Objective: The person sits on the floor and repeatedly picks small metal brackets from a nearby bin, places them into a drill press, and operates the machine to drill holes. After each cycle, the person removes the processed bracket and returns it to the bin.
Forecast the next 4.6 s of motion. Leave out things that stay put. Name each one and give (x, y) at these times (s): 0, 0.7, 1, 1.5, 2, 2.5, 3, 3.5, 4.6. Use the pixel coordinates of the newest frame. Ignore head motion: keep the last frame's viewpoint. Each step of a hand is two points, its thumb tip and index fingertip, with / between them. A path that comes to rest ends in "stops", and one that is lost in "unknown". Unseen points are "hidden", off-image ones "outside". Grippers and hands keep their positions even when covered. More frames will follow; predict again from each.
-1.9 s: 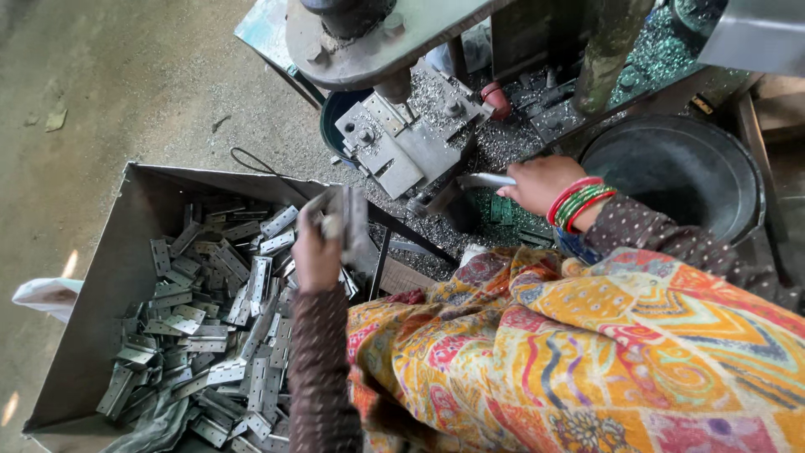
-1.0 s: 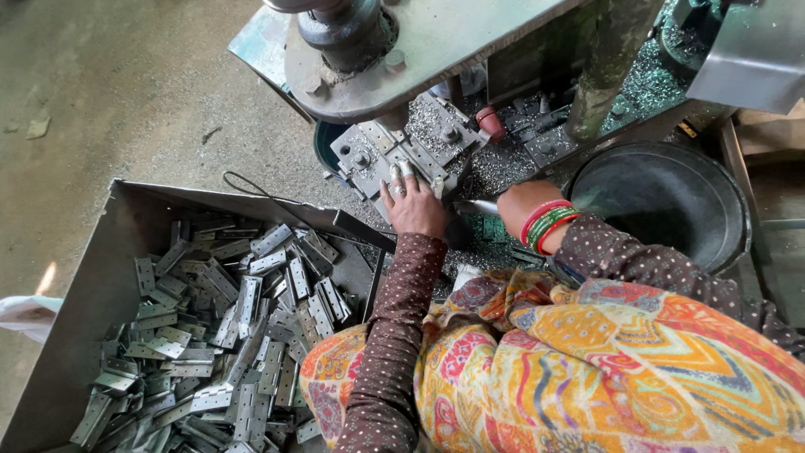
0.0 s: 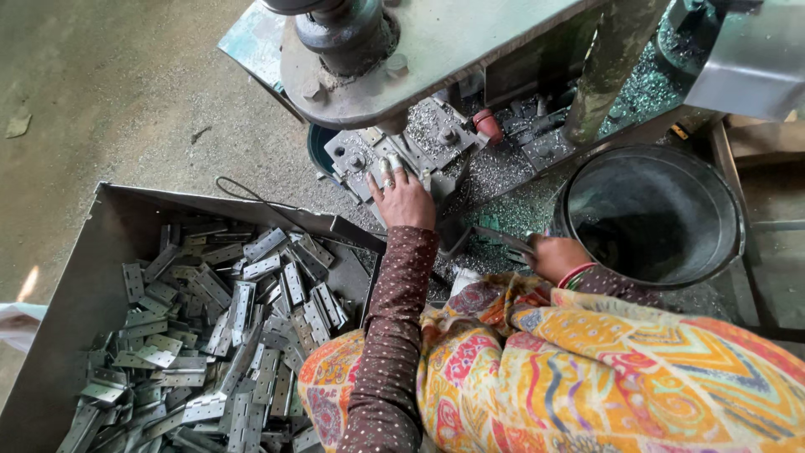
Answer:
metal press lever handle: (506, 240) (504, 234) (490, 224) (496, 227) (494, 217) (490, 222) (493, 224) (500, 241) (502, 233)
steel hinge bracket: (402, 151) (386, 145) (382, 146) (386, 142) (445, 184) (400, 183) (423, 170) (419, 167) (392, 141)
left hand: (415, 180)/(408, 174) (413, 178)/(405, 183) (410, 170)/(405, 182) (407, 172)/(404, 178) (441, 199)/(437, 189) (402, 199)/(389, 175) (428, 192)/(414, 175) (421, 190)/(409, 177) (415, 178)/(407, 182)
right hand: (525, 253)/(534, 249) (526, 259)/(531, 252) (514, 246)/(528, 236) (513, 247)/(529, 238) (501, 231)/(522, 221) (498, 235)/(518, 225) (503, 240)/(523, 230) (520, 260)/(527, 248) (522, 257)/(529, 247)

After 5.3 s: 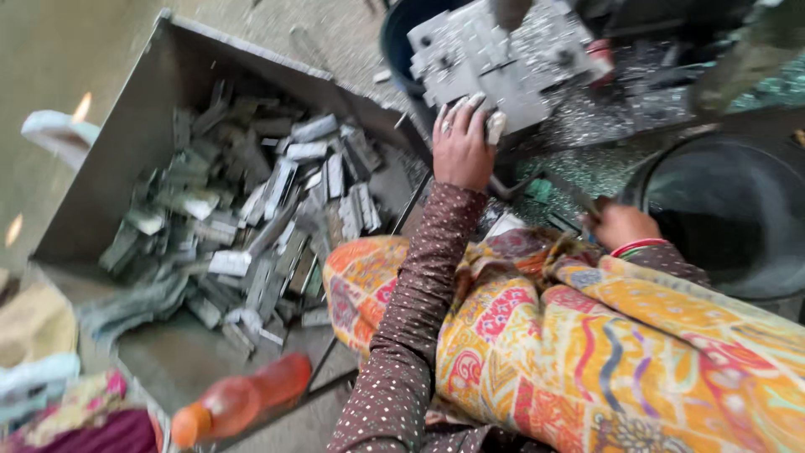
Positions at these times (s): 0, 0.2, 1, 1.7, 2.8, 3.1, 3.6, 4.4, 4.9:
metal press lever handle: (572, 195) (582, 178) (582, 180) (581, 180) (571, 182) (576, 199) stops
steel hinge bracket: hidden hidden (339, 177) (346, 176) (517, 98) (513, 92) (511, 88) (500, 74) (487, 59)
left hand: (488, 122)/(478, 108) (393, 160)/(363, 149) (379, 212)/(339, 195) (349, 198)/(347, 198) (524, 129)/(506, 123) (509, 129)/(501, 130) (509, 124)/(500, 118) (504, 114)/(498, 115) (494, 104)/(489, 106)
right hand: (584, 216)/(600, 212) (596, 205)/(619, 201) (592, 204)/(618, 200) (593, 205)/(617, 200) (582, 209)/(605, 202) (594, 222)/(607, 220) (584, 224)/(596, 219) stops

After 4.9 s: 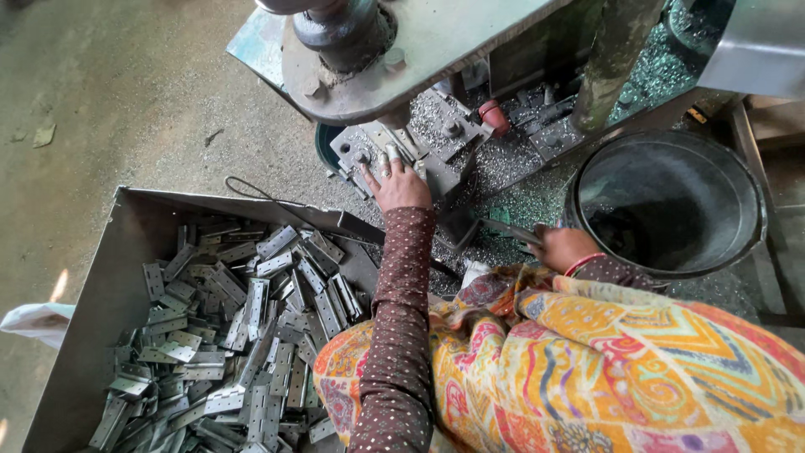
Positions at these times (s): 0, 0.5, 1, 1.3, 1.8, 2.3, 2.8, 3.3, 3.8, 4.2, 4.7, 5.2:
metal press lever handle: (511, 232) (509, 225) (504, 216) (511, 227) (501, 209) (498, 213) (500, 215) (504, 218) (501, 218) (508, 226) (512, 228) (513, 233)
steel hinge bracket: (395, 143) (395, 140) (392, 139) (388, 135) (444, 173) (393, 164) (418, 184) (425, 160) (411, 151) (407, 147) (405, 143) (396, 145)
left hand: (412, 175)/(410, 178) (417, 176)/(413, 178) (416, 167)/(414, 169) (410, 164)/(408, 168) (446, 204)/(434, 182) (401, 175)/(392, 168) (429, 211)/(406, 195) (434, 187)/(427, 189) (429, 184)/(425, 193) (427, 178)/(421, 182) (425, 177)/(421, 181) (418, 176)/(419, 183)
right hand: (529, 248)/(539, 240) (525, 242)/(539, 235) (522, 237)/(537, 226) (529, 243)/(539, 234) (516, 230)/(534, 220) (514, 232)/(530, 221) (517, 234)/(534, 223) (524, 240)/(538, 230) (524, 240)/(537, 230) (526, 247)/(537, 239) stops

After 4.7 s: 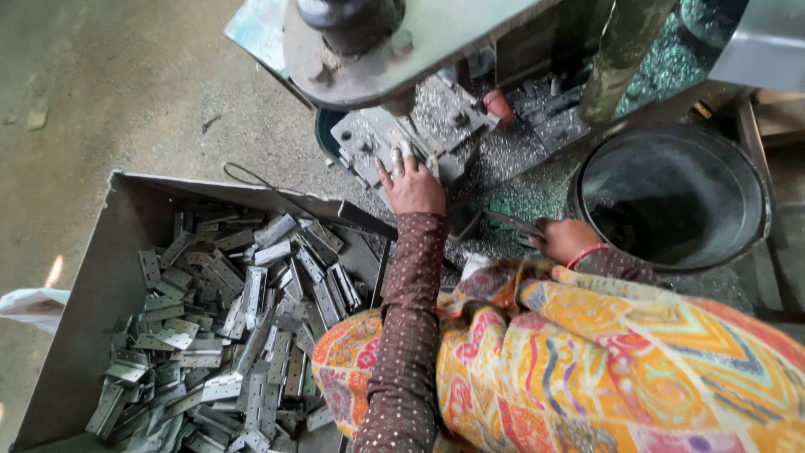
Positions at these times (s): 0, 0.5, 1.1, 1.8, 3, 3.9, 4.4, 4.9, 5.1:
steel hinge bracket: (407, 137) (398, 139) (387, 142) (386, 136) (386, 136) (386, 136) (386, 136) (386, 136) hidden
steel hinge bracket: hidden hidden hidden (341, 272) (409, 178) (427, 164) (423, 159) (423, 162) (411, 147)
left hand: (427, 172)/(423, 176) (421, 170)/(421, 178) (417, 168)/(416, 174) (356, 284)/(327, 281) (406, 214)/(393, 182) (436, 194)/(430, 194) (435, 192)/(431, 192) (433, 193)/(428, 184) (432, 180)/(427, 179)

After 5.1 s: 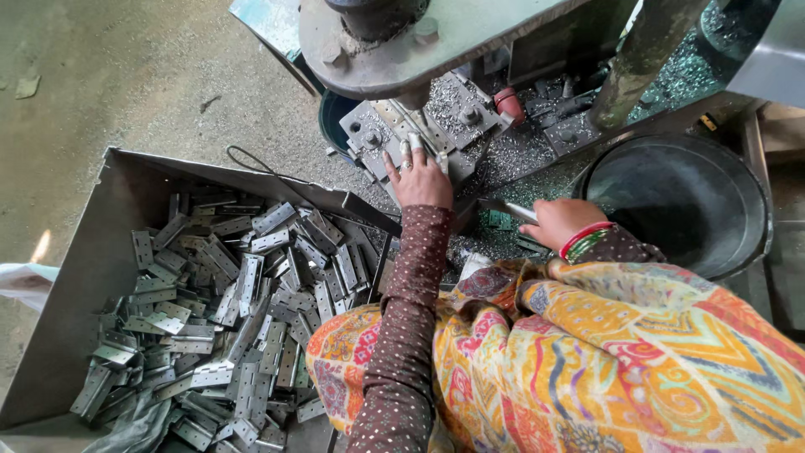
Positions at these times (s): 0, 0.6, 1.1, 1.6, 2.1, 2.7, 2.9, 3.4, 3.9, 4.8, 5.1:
steel hinge bracket: (419, 131) (409, 126) (404, 124) (406, 124) (465, 161) (417, 152) (436, 172) (432, 139) (421, 130) (412, 129) (400, 124)
left hand: (438, 165)/(433, 164) (429, 156)/(426, 166) (427, 159)/(427, 165) (429, 157)/(425, 166) (452, 179)/(446, 173) (428, 175)/(392, 153) (456, 194)/(434, 176) (435, 170)/(426, 162) (435, 158)/(429, 162) (432, 163)/(429, 162) (423, 154)/(422, 150)

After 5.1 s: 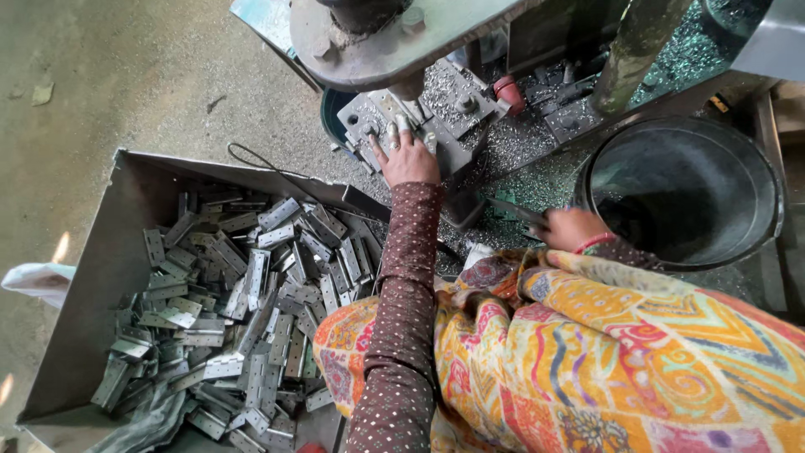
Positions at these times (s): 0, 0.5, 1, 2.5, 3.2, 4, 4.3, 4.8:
metal press lever handle: (518, 211) (521, 200) (517, 199) (519, 213) (512, 203) (513, 205) (516, 209) (513, 195)
steel hinge bracket: hidden hidden (327, 241) (429, 135) (414, 122) (401, 109) (398, 113) (460, 160)
left hand: (423, 144)/(423, 140) (358, 231)/(333, 227) (335, 258)/(324, 257) (436, 165)/(430, 153) (431, 151)/(424, 154) (418, 141)/(416, 146) (420, 142)/(416, 146) (461, 184)/(454, 176)

